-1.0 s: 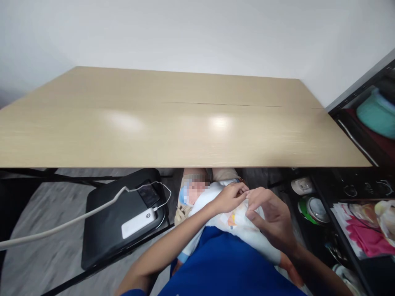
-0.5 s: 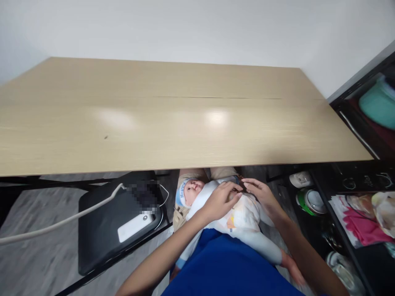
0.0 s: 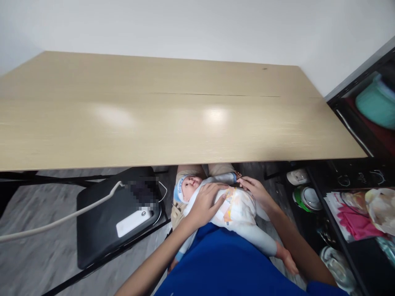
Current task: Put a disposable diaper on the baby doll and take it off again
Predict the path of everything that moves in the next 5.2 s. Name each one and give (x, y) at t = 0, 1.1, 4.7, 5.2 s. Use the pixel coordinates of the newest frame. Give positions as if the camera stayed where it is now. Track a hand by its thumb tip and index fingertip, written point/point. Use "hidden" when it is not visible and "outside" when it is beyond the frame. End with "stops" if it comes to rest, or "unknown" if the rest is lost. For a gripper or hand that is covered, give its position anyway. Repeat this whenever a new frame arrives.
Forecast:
white disposable diaper: (238, 208) (238, 209) (214, 169) (216, 169)
left hand: (226, 195)/(230, 189) (224, 206)/(225, 203) (243, 224)/(246, 212) (243, 224)/(245, 212)
right hand: (238, 180)/(238, 184) (231, 187)/(229, 188) (218, 175)/(221, 167) unknown

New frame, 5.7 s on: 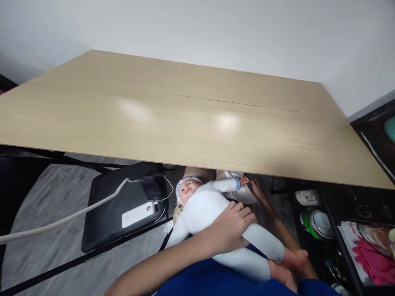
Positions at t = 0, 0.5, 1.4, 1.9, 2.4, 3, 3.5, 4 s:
baby doll in white outfit: (217, 218) (218, 219) (229, 240) (235, 190) (232, 162) (228, 123) (225, 103) (226, 101)
white disposable diaper: (227, 176) (230, 177) hidden hidden hidden (237, 194) hidden hidden
left hand: (248, 241)/(253, 227) (257, 249)/(260, 229) (181, 250)/(184, 242) (198, 189)/(196, 176) (202, 151)/(190, 147) (207, 112)/(196, 109) (206, 94)/(195, 91) (196, 96)/(194, 87)

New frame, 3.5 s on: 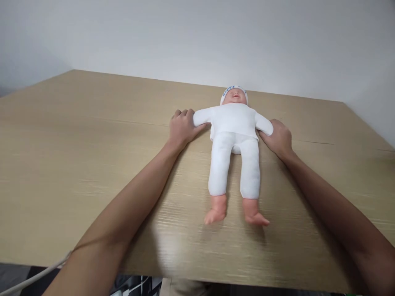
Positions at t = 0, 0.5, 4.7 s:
left hand: (209, 124)/(194, 119) (195, 127)/(192, 114) outside
right hand: (258, 130)/(264, 129) (267, 135)/(271, 126) outside

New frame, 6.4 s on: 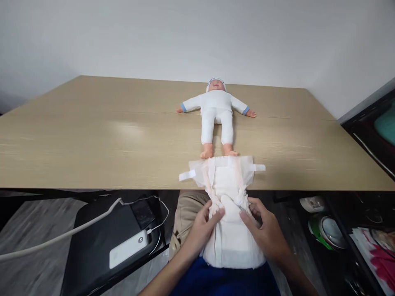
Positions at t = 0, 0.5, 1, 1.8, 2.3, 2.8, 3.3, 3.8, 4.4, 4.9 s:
baby doll in white outfit: (217, 109) (217, 109) (217, 109) (215, 106) (216, 92) (211, 94) (213, 106) stops
white disposable diaper: (230, 210) (226, 209) (220, 187) (226, 192) (217, 147) (216, 143) (214, 136) (214, 136) (213, 136) (216, 116)
left hand: (227, 206)/(226, 199) (223, 213)/(219, 203) (200, 145)/(209, 133) (231, 128)/(237, 122) (226, 100)/(228, 89) (225, 108)/(226, 98) (218, 137)/(224, 125) (191, 145)/(206, 142) (205, 153)/(208, 142) (206, 107)/(205, 109)
right hand: (241, 211)/(242, 205) (211, 188)/(212, 167) (208, 185)/(210, 166) (204, 166)/(205, 151) (202, 128)/(205, 119) unknown

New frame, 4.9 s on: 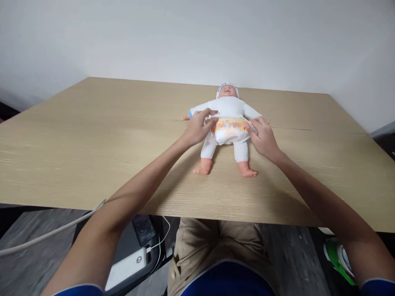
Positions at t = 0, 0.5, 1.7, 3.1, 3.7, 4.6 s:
white disposable diaper: (230, 132) (227, 122) (225, 147) (226, 145) stops
left hand: (218, 119)/(216, 120) (220, 104)/(215, 109) (245, 138)/(243, 131) (247, 137)/(245, 120) (200, 137)/(195, 137) (206, 124)/(199, 133)
right hand: (247, 125)/(245, 130) (237, 109)/(240, 116) (251, 141)/(257, 141) (247, 140)/(238, 130) (220, 128)/(215, 113) (207, 130)/(207, 134)

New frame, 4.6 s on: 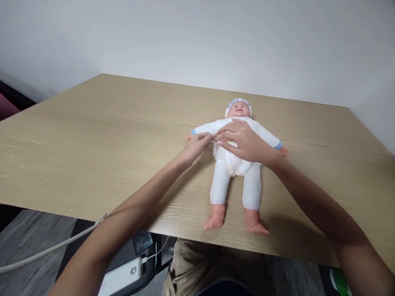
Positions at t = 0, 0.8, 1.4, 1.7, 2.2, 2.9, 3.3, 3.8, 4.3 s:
left hand: (217, 135)/(209, 144) (233, 141)/(226, 138) (231, 191)/(218, 191) (234, 173)/(225, 171) (232, 174)/(228, 174) (230, 173)/(220, 161) (235, 171)/(234, 165) (232, 169)/(228, 164) (227, 168)/(222, 166)
right hand: (219, 143)/(217, 147) (234, 138)/(238, 138) (242, 201)/(244, 200) (244, 176)/(245, 173) (243, 180)/(242, 174) (251, 172)/(256, 171) (245, 172)/(251, 178) (248, 174)/(253, 177) (252, 174)/(254, 171)

